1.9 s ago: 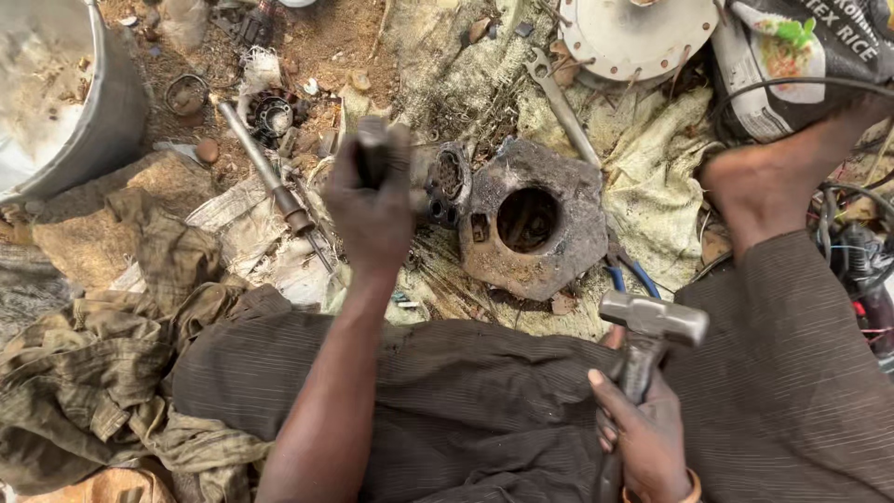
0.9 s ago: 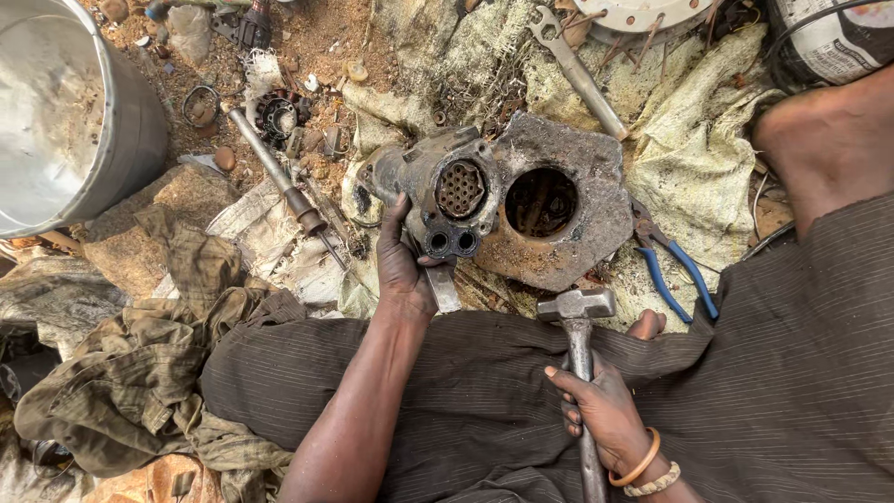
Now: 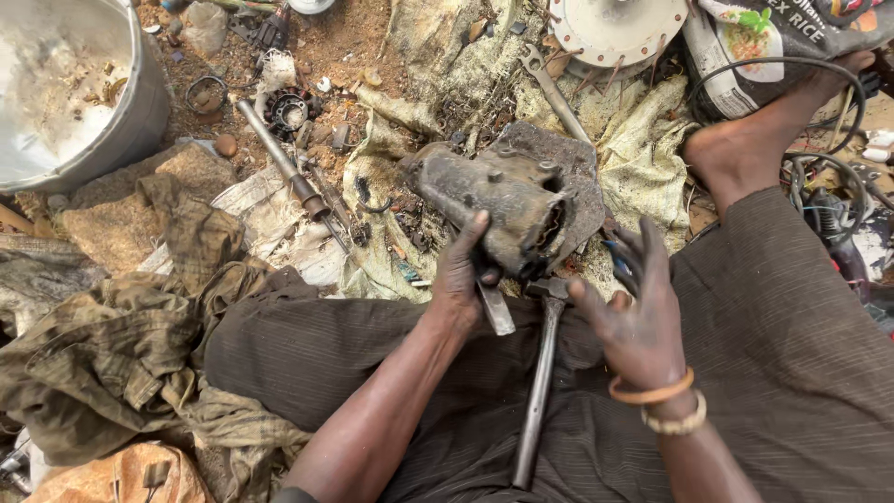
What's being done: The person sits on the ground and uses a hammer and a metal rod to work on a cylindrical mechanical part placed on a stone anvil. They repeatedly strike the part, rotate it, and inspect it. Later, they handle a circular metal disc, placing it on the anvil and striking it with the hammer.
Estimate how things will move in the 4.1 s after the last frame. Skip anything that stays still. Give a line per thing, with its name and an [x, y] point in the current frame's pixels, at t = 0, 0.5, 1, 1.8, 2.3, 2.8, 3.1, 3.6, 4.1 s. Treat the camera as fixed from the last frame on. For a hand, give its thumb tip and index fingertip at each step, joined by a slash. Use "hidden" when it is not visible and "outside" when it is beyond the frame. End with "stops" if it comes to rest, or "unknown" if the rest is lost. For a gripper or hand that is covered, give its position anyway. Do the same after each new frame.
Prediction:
grey cast metal housing: [489, 203] [531, 204] [569, 246] [601, 266] [695, 238] [596, 244] [590, 236] [595, 250] [609, 202]
black cylindrical tube core: hidden hidden hidden [462, 174] [414, 159] [446, 128] stops
flat steel chisel blade: [493, 303] [434, 256] [380, 213] stops
left hand: [482, 219]/[487, 223] [406, 188]/[412, 203] [500, 187]/[502, 201] [396, 142]/[403, 154] [328, 148]/[338, 159] [377, 150]/[358, 144] [481, 204]/[467, 225] [601, 316]/[551, 225] [574, 304]/[532, 205]
right hand: [573, 284]/[641, 226] [596, 218]/[594, 217] [632, 264]/[619, 257] [678, 278]/[654, 260] [768, 266]/[747, 240] [654, 268]/[660, 251] [660, 254]/[640, 244] [645, 271]/[644, 200] [553, 257]/[570, 219]

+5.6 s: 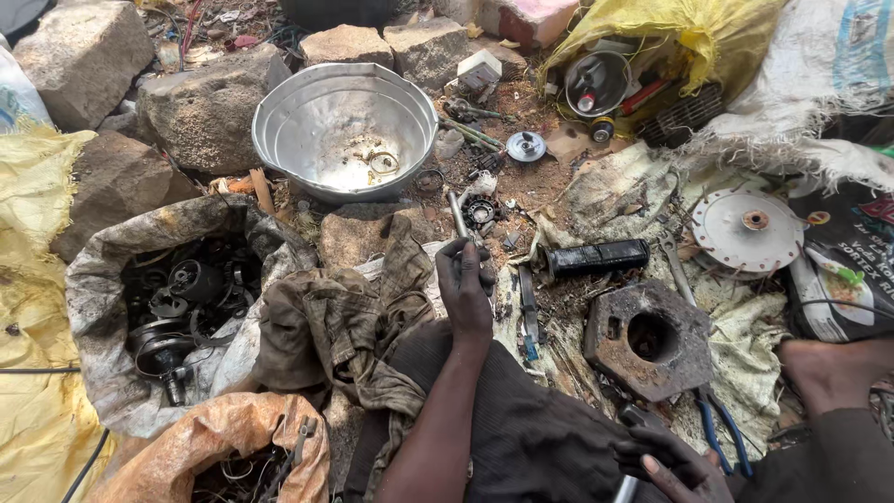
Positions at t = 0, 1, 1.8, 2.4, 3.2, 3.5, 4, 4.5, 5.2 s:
black cylindrical tube core: [594, 258] [594, 258] [602, 269] [644, 346] [648, 323] [651, 314] [654, 311] [648, 314] [646, 326]
left hand: [467, 247]/[470, 243] [550, 300]/[527, 238] [573, 273]/[544, 269] [600, 306]/[565, 319] [592, 338]/[577, 317] [580, 311]/[578, 305] [597, 314]/[576, 300] [575, 307]/[573, 291] [575, 295]/[570, 303]
right hand: [648, 457]/[635, 433] outside/[679, 485] [655, 485]/[654, 468] [651, 489]/[653, 468] [646, 479]/[646, 463] [650, 477]/[647, 462] [646, 481]/[645, 466] [645, 480]/[645, 466] [639, 483]/[643, 467]

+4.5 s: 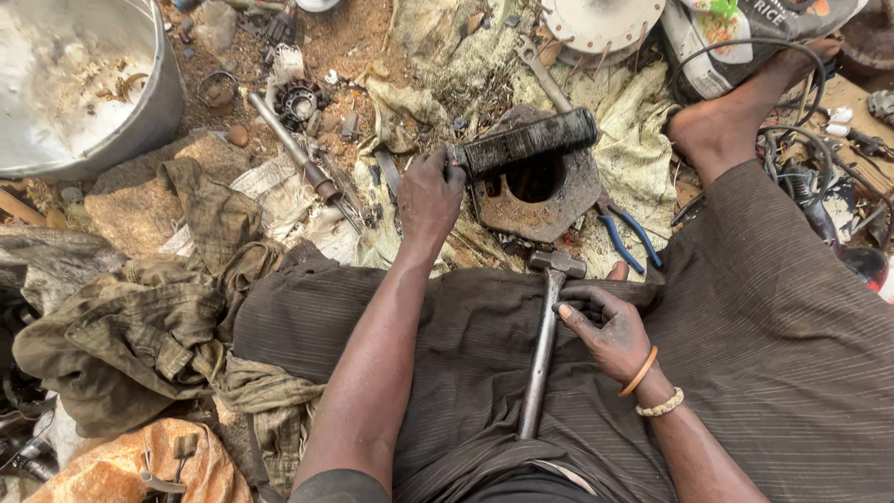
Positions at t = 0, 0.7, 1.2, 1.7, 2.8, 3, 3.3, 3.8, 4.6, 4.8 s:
black cylindrical tube core: [525, 144] [527, 159] [530, 170] [501, 174] [546, 178] [554, 172] [542, 152] [556, 173] [550, 187] [605, 201]
left hand: [451, 169]/[445, 151] [446, 155]/[445, 166] [452, 150]/[448, 160] [434, 154]/[423, 154] [457, 174]/[447, 166] [453, 178]/[444, 178] [472, 202]/[449, 210] [420, 188]/[425, 190] [507, 116]/[505, 106] [558, 150]/[562, 140]
right hand: [561, 312]/[562, 296] [559, 314]/[561, 296] [550, 310]/[554, 291] [527, 317]/[533, 299] [476, 188]/[467, 134] [487, 184]/[468, 141] [478, 201]/[452, 139] [465, 195]/[458, 120] [553, 223]/[576, 145] [574, 229]/[623, 152]

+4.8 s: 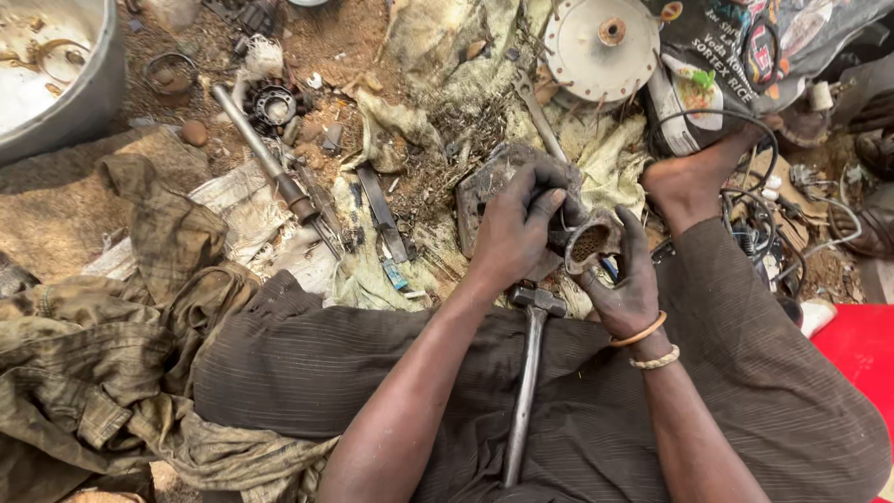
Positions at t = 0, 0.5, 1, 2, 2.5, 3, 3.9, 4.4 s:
black cylindrical tube core: [590, 243] [566, 267] [565, 256] [527, 218] [511, 223] [517, 230] [515, 225] [524, 225]
thin black O-ring: [570, 217] [548, 237] [465, 218] [284, 178] stops
left hand: [563, 195]/[567, 185] [552, 172]/[554, 146] [583, 172]/[586, 140] [509, 281]/[535, 195] [470, 264]/[445, 192] [476, 280]/[450, 202] [476, 296]/[455, 213] [462, 236]/[382, 140]
right hand: [563, 270]/[616, 201] [541, 288]/[586, 226] [516, 267]/[582, 220] [568, 384]/[556, 311] [545, 364]/[545, 313] [514, 317]/[521, 281] [491, 253]/[496, 247] [540, 322]/[545, 302]

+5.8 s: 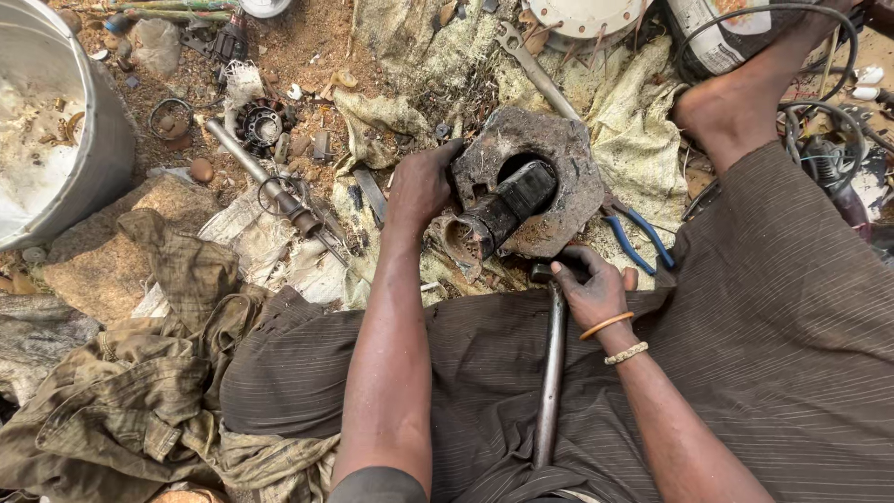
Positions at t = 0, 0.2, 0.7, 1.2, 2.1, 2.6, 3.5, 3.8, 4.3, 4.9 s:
black cylindrical tube core: [503, 211] [503, 211] [503, 211] [503, 211] [504, 204] [501, 208] [514, 196] stops
small broken metal fragment: hidden [443, 134] [545, 248] [457, 212] hidden hidden [549, 200] [538, 232] [532, 220] [563, 220]
left hand: [449, 162]/[460, 143] [438, 145]/[454, 126] [514, 247]/[544, 229] [431, 225]/[452, 200] [445, 225]/[440, 221] [443, 224]/[437, 224] [531, 229]/[508, 192] [515, 230]/[516, 223] [506, 220]/[510, 212] [509, 230]/[451, 174]
right hand: [553, 267]/[563, 254] [560, 264]/[566, 254] [567, 253]/[546, 226] [476, 240]/[479, 205] [536, 228]/[540, 207] [522, 221]/[519, 190] [557, 222]/[560, 188] [530, 257]/[539, 215] [556, 233]/[548, 210] [584, 221]/[567, 211]

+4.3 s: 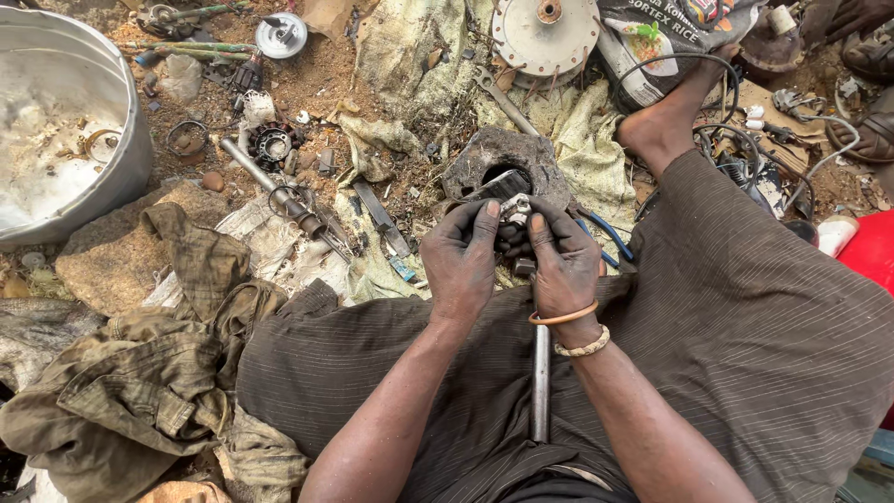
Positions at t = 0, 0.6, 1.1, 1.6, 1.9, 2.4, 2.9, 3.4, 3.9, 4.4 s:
black cylindrical tube core: [496, 191] [496, 191] [491, 210] [454, 193] [492, 181] [489, 207] [514, 200] [515, 194] [511, 197] [541, 211]
small broken metal fragment: [514, 211] [537, 221] [551, 198] [566, 173] [575, 153] [578, 184] [606, 173] [601, 174] hidden hidden
left hand: [494, 207]/[495, 204] [493, 226]/[444, 178] [498, 252]/[461, 207] [375, 194]/[381, 177] [371, 195]/[403, 182] [376, 200]/[429, 186] [397, 202]/[442, 186] [398, 199]/[442, 182] [410, 222]/[440, 223] [430, 212]/[476, 207]
right hand: [534, 222]/[526, 206] [555, 219]/[539, 216] [502, 221]/[499, 195] [585, 183]/[586, 170] [576, 188]/[590, 162] [584, 209]/[599, 185] [606, 194]/[629, 165] [615, 183]/[615, 169] [595, 197]/[596, 177] [665, 172]/[607, 158]

